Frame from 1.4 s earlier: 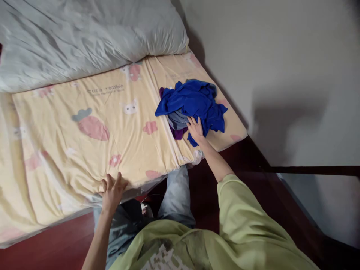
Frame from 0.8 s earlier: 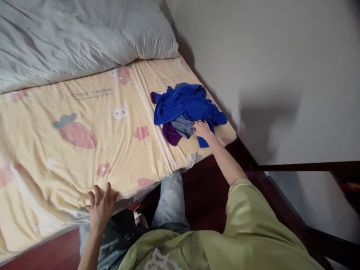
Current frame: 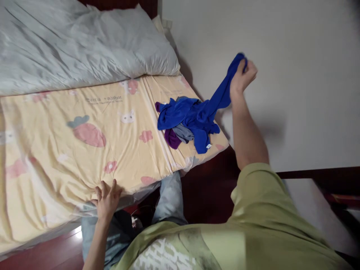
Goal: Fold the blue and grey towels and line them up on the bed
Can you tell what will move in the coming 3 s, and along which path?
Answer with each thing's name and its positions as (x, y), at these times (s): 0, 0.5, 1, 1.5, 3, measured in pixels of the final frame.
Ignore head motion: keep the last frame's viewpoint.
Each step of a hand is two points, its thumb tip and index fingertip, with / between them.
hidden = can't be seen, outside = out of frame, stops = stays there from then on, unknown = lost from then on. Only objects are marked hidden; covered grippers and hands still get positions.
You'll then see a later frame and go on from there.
blue towel: (217, 99) hidden hidden hidden outside
left hand: (119, 190)/(115, 181) (67, 214)/(74, 190) outside outside/(91, 239) outside

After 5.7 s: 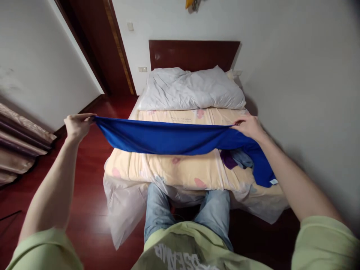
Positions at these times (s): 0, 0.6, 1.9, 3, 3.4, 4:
blue towel: (166, 138) (169, 153) (171, 163) (170, 156) stops
left hand: (94, 116)/(93, 114) (121, 164)/(126, 163) (136, 146)/(135, 146) (145, 150)/(143, 145) (136, 162)/(133, 157) (136, 182)/(131, 174)
right hand: (227, 124)/(233, 126) (216, 166)/(212, 168) (204, 147)/(204, 147) (194, 150)/(194, 144) (209, 161)/(208, 155) (214, 177)/(214, 170)

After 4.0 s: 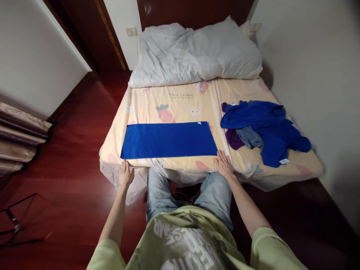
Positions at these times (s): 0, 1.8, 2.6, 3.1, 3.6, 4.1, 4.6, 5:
blue towel: (169, 140) (169, 139) (169, 140) (170, 137) (170, 134) (177, 147) (182, 153) (181, 139)
left hand: (133, 168)/(127, 160) (168, 126)/(168, 128) (172, 123)/(170, 126) (171, 115)/(171, 118) (160, 95)/(158, 102) (136, 119)/(133, 130) (137, 128)/(133, 133) (145, 112)/(140, 114)

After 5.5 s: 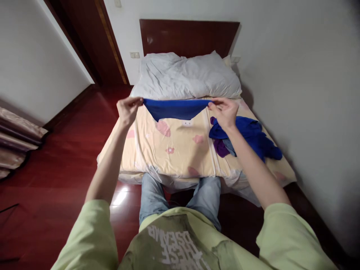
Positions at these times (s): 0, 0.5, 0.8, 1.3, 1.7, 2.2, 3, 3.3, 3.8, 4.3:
blue towel: (175, 109) (175, 151) (175, 150) (175, 157) stops
left hand: (143, 101)/(142, 101) (157, 165)/(156, 164) (157, 165)/(156, 166) (154, 158)/(155, 158) (162, 137)/(163, 137) (160, 138)/(161, 139) stops
right hand: (208, 104)/(211, 102) (192, 164)/(192, 166) (194, 164)/(194, 167) (197, 159)/(195, 159) (186, 138)/(183, 136) (188, 138)/(188, 138) (189, 137)/(189, 138) (189, 135)/(189, 137) (188, 136)/(188, 137) (187, 135)/(189, 136)

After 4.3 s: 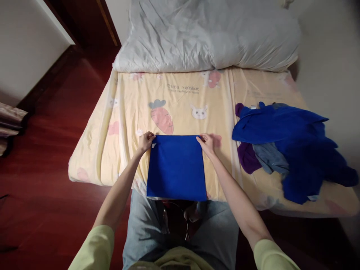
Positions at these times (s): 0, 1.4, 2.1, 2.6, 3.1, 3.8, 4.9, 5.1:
blue towel: (177, 167) (175, 153) (175, 155) (174, 157) (175, 163) (175, 157) stops
left hand: (155, 136)/(154, 137) (176, 155)/(177, 143) (149, 188)/(156, 179) (146, 182)/(153, 178) (145, 189)/(150, 183) (147, 177)/(147, 174) (147, 171)/(148, 170) (147, 170)/(148, 169)
right hand: (196, 137)/(199, 136) (177, 147)/(176, 137) (200, 190)/(194, 182) (202, 187)/(193, 183) (205, 193)/(199, 185) (204, 176)/(202, 173) (205, 174)/(202, 170) (204, 173)/(202, 170)

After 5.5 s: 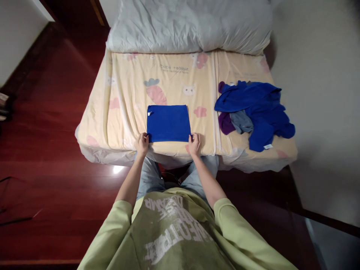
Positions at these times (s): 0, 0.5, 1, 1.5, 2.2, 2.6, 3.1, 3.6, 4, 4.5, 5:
right hand: (191, 135)/(190, 134) (191, 136)/(188, 134) (186, 143)/(185, 135) (193, 140)/(188, 135) (193, 138)/(192, 135) (192, 135)/(193, 136) (192, 134)/(191, 135) (191, 135)/(190, 136) (191, 134)/(192, 133) (190, 136)/(189, 137) (189, 139)/(184, 134)

